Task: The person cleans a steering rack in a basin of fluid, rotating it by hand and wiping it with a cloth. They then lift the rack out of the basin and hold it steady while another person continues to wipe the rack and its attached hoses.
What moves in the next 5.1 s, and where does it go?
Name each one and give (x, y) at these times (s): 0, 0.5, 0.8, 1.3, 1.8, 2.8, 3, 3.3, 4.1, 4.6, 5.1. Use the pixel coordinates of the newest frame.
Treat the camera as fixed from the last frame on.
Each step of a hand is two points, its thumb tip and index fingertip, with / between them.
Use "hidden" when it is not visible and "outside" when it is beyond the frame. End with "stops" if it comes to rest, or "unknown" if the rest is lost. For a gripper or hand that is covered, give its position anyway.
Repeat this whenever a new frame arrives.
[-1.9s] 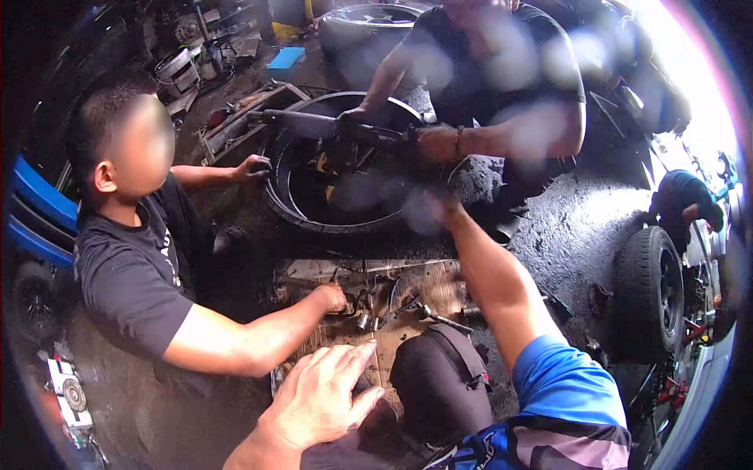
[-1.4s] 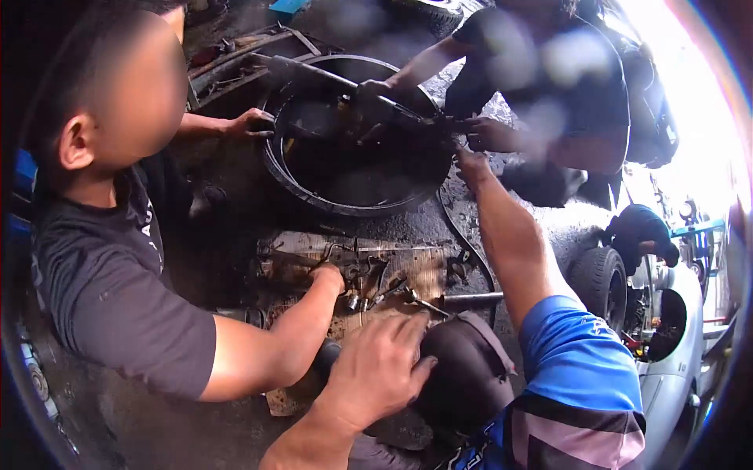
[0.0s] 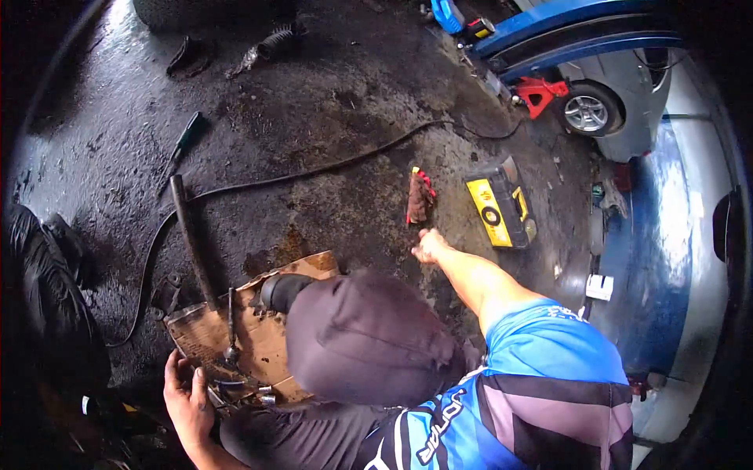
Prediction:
dirty red cloth with yellow trim: (420, 196) (424, 184) (418, 191) (358, 183) (299, 200) (273, 234) (275, 241) (297, 220) (337, 202) (365, 194) (385, 181)
black steering rack: hidden (136, 456) (136, 456) (136, 456) (136, 456) (136, 456) (136, 456) (84, 395) (101, 407) (110, 426) (107, 396)
left hand: (197, 371)/(177, 349) (201, 384)/(177, 369) (201, 408)/(183, 398) outside outside (158, 447)/(160, 444) (138, 449)/(138, 435) (130, 469)/(117, 450) outside outside (137, 466)/(135, 457)
right hand: (414, 243)/(422, 235) (407, 210)/(411, 208) (411, 206)/(412, 204) (372, 176)/(362, 167) (300, 185)/(291, 183) (263, 226)/(257, 226) (265, 234)/(259, 233) (290, 211)/(284, 211) (334, 199)/(329, 199) (366, 195)/(361, 193) (387, 185)/(385, 181)

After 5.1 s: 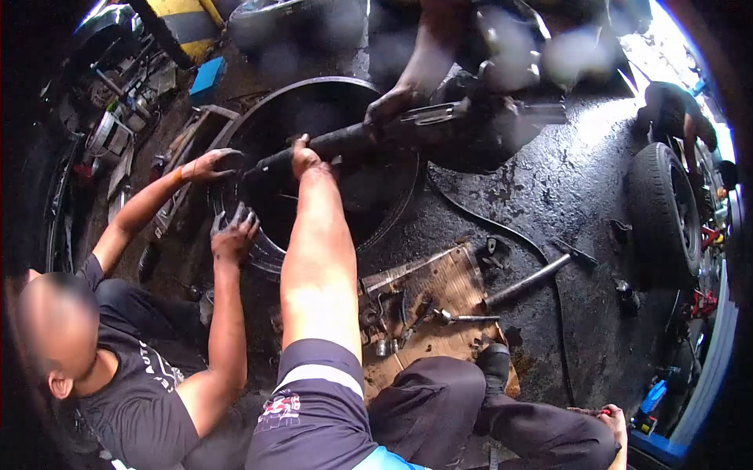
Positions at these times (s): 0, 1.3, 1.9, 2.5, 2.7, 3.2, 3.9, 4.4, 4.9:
dirty red cloth with yellow trim: (591, 412) (582, 388) (584, 384) (584, 354) (581, 347) (559, 321) (475, 318) hidden hidden
black steering rack: (382, 133) (353, 147) (354, 151) (352, 159) stops
left hand: (303, 129)/(309, 133) (276, 129)/(287, 136) (305, 140)/(308, 147) (357, 229)/(336, 215) (363, 241)/(345, 225) (345, 249)/(328, 231) (275, 469)/(230, 435) (281, 465)/(225, 425) (295, 434)/(254, 401)
right hand: (601, 414)/(601, 412) (605, 380)/(603, 378) (605, 377)/(603, 374) (609, 345)/(608, 341) (604, 329)/(605, 325) (568, 286)/(567, 282) (486, 310)/(481, 302) unknown

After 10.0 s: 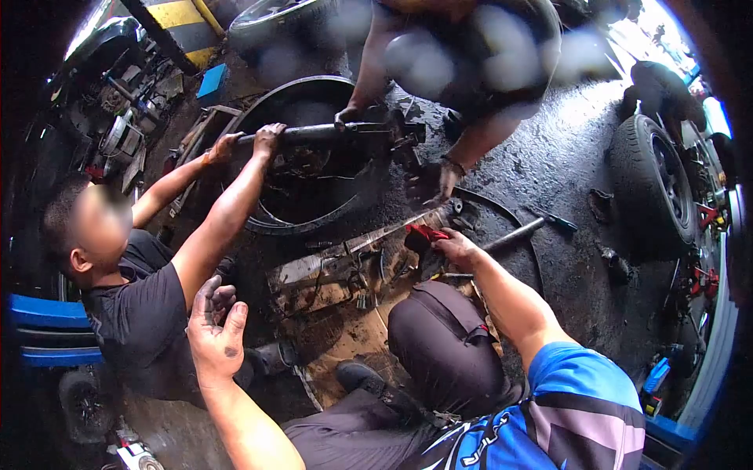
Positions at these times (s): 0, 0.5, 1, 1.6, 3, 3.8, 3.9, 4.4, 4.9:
dirty red cloth with yellow trim: (422, 239) (423, 238) (423, 240) (425, 241) (427, 186) (423, 223) (419, 236) (433, 265) (429, 268)
right hand: (433, 241)/(431, 234) (434, 243)/(431, 234) (432, 242)/(430, 237) (436, 227)/(429, 227) (445, 169)/(431, 170) (443, 208)/(429, 210) (439, 219)/(428, 222) (447, 254)/(441, 256) (444, 263)/(440, 264)

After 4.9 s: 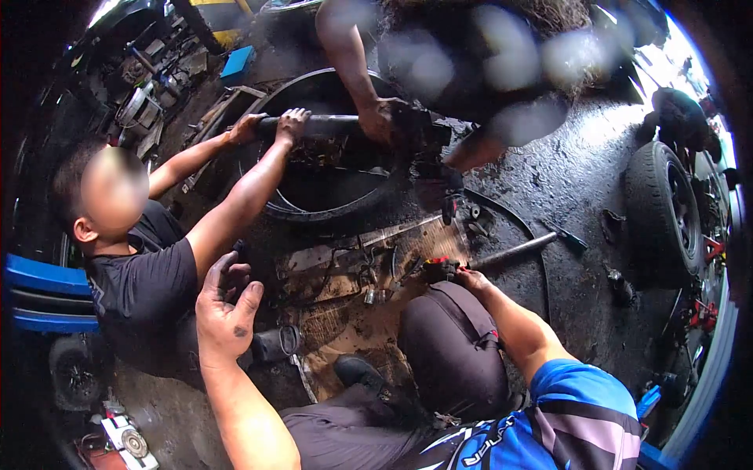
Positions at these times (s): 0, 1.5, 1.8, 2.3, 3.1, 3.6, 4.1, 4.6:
dirty red cloth with yellow trim: (440, 270) (436, 272) (435, 271) (437, 271) (434, 273) (439, 264) (413, 267) (364, 269)
left hand: (257, 282)/(236, 254) (254, 288)/(231, 259) (253, 287)/(231, 258) (252, 286)/(231, 257) (255, 285)/(235, 255) (264, 274)/(243, 244) (288, 256)/(279, 237) (350, 256)/(356, 250)
right hand: (455, 267)/(451, 267) (446, 271)/(448, 274) (447, 271)/(446, 271) (447, 273)/(448, 273) (445, 273)/(445, 271) (455, 256)/(451, 257) (432, 261)/(426, 257) (350, 244)/(331, 224)

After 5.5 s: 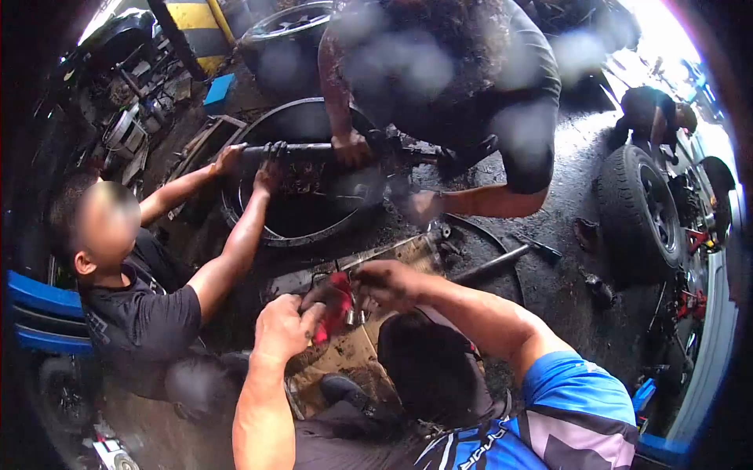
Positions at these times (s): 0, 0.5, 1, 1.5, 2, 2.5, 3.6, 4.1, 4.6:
dirty red cloth with yellow trim: (334, 305) (239, 286) (238, 288) (239, 292) (239, 292) (238, 295) (234, 294) stops
left hand: (313, 304)/(302, 305) (237, 305)/(229, 277) (231, 301)/(226, 275) (234, 304)/(228, 275) (232, 306)/(227, 270) (232, 303)/(226, 275) (226, 303)/(223, 272) (227, 305)/(222, 271) (225, 299)/(220, 267)
right hand: (365, 290)/(356, 279) (429, 294)/(429, 290) (435, 298)/(431, 300) (428, 294)/(428, 292) stops

